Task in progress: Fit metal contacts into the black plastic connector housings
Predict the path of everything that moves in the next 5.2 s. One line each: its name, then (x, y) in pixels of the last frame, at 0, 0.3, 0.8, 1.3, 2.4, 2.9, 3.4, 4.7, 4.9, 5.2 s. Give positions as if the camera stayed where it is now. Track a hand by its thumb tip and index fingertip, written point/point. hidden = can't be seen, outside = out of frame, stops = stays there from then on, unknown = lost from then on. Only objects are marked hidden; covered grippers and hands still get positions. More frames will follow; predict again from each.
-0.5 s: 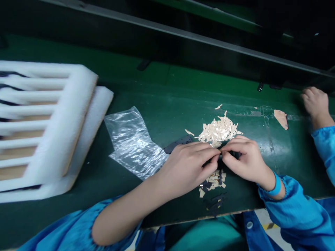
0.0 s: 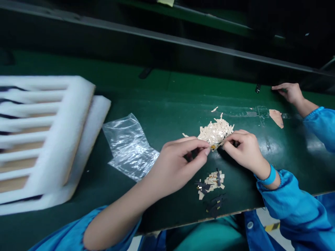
black plastic connector housing: (172, 150) (172, 150) (172, 150) (172, 150) hidden (172, 129) (210, 149) (212, 152) stops
small black and gold contact strip: (214, 148) (214, 150) (218, 154) (217, 151) (218, 152) (216, 149) stops
left hand: (208, 150)/(211, 153) (212, 150)/(210, 154) (217, 157)/(216, 159) (214, 155)/(216, 161) (202, 140)/(199, 143) (180, 131)/(176, 134) (213, 156)/(214, 140) (214, 161)/(217, 139) stops
right hand: (225, 143)/(225, 151) (214, 152)/(214, 144) (217, 153)/(221, 156) (216, 153)/(220, 151) (216, 154)/(219, 156) (216, 152)/(217, 154) (218, 150)/(219, 151) stops

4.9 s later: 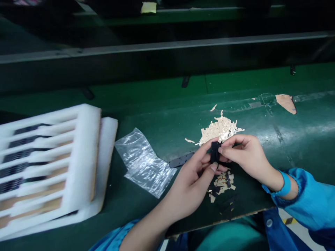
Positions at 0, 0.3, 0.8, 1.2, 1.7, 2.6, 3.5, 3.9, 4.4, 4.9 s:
left hand: (217, 163)/(218, 139) (218, 163)/(218, 140) (218, 164)/(218, 139) (217, 164)/(218, 139) (217, 166)/(221, 141) (215, 165)/(219, 139) (214, 160)/(217, 136) (214, 161)/(218, 138) (214, 159)/(221, 140) (215, 161)/(225, 142)
right hand: (221, 152)/(222, 152) (221, 152)/(223, 152) (220, 153)/(223, 152) (218, 150)/(223, 155) (218, 150)/(224, 155) (217, 158)/(224, 151) (216, 156)/(221, 154) (218, 148)/(223, 153) (214, 157)/(224, 162) (217, 160)/(227, 158)

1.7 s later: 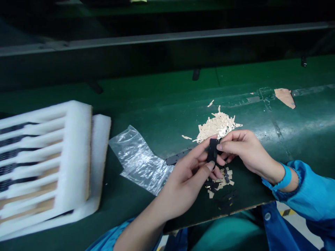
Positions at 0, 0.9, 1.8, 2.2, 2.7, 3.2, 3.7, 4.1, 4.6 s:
black plastic connector housing: (213, 151) (211, 150) (209, 149) (210, 150) (208, 150) (210, 155) (212, 156) (212, 154) (213, 162)
left hand: (215, 162)/(218, 137) (213, 162)/(216, 135) (211, 156)/(214, 132) (212, 158)/(216, 134) (211, 155)/(218, 136) (212, 158)/(223, 138) (215, 158)/(226, 151) (216, 158)/(228, 149) (216, 159)/(225, 156)
right hand: (215, 146)/(221, 151) (214, 155)/(221, 147) (214, 152)/(218, 150) (215, 144)/(221, 149) (211, 153)/(221, 158) (214, 156)/(224, 154) (222, 145)/(229, 145) (222, 145)/(228, 146) (218, 155)/(226, 144)

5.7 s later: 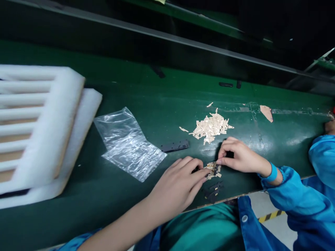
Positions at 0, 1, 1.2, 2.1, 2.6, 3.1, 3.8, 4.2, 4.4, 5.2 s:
small black and gold contact strip: (215, 163) (213, 138) (214, 139) (216, 140) (212, 140) (214, 142) (214, 140) (216, 138) (213, 140) (214, 140)
left hand: (204, 175)/(210, 172) (209, 139)/(217, 139) (208, 143)/(218, 139) (205, 135)/(200, 142) (207, 140)/(210, 145) (211, 144)/(214, 146) (212, 142)/(208, 148) (215, 142)/(215, 143) (212, 144)/(212, 147) (217, 141)/(210, 149)
right hand: (215, 163)/(220, 164) (216, 139)/(215, 145) (216, 140)/(214, 146) (221, 142)/(219, 148) (219, 141)/(219, 146) (217, 143)/(213, 150) (212, 144)/(212, 138) (215, 139)/(219, 141) (214, 140)/(217, 141) (214, 144)/(216, 146)

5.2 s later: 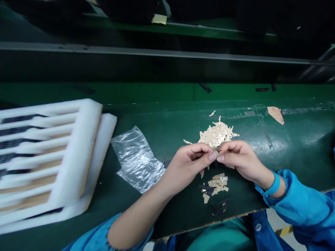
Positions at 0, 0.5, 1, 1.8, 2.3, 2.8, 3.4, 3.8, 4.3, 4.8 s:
black plastic connector housing: (167, 163) (179, 159) (181, 158) (203, 148) (209, 152) stops
stack of black plastic housings: (167, 165) (167, 165) (180, 163) (181, 156) (181, 152) stops
left hand: (220, 155)/(214, 163) (188, 162)/(184, 156) (185, 152)/(177, 160) (207, 158)/(208, 138) (210, 161)/(211, 141) stops
right hand: (215, 160)/(219, 160) (218, 152)/(219, 153) (216, 152)/(218, 153) (216, 149)/(216, 151) (214, 149)/(216, 154) (214, 148)/(215, 151) (214, 149)/(216, 152) (214, 149)/(217, 152) (214, 149)/(216, 152) (213, 151)/(216, 152)

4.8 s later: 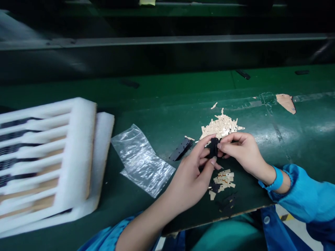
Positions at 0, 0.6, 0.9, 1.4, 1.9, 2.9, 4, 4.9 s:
black plastic connector housing: (214, 149) (214, 149) (214, 149) (214, 149) (214, 149) (213, 150) (213, 150) (211, 157)
left hand: (215, 158)/(216, 136) (216, 159)/(217, 137) (215, 159)/(216, 137) (215, 159)/(217, 136) (215, 160)/(218, 138) (216, 161)/(217, 138) (215, 162)/(216, 139) (213, 154)/(224, 142)
right hand: (216, 147)/(220, 148) (217, 147)/(221, 149) (217, 147)/(220, 149) (217, 147)/(220, 149) (218, 145)/(220, 150) (217, 144)/(219, 150) (212, 154)/(220, 156) (216, 155)/(222, 161)

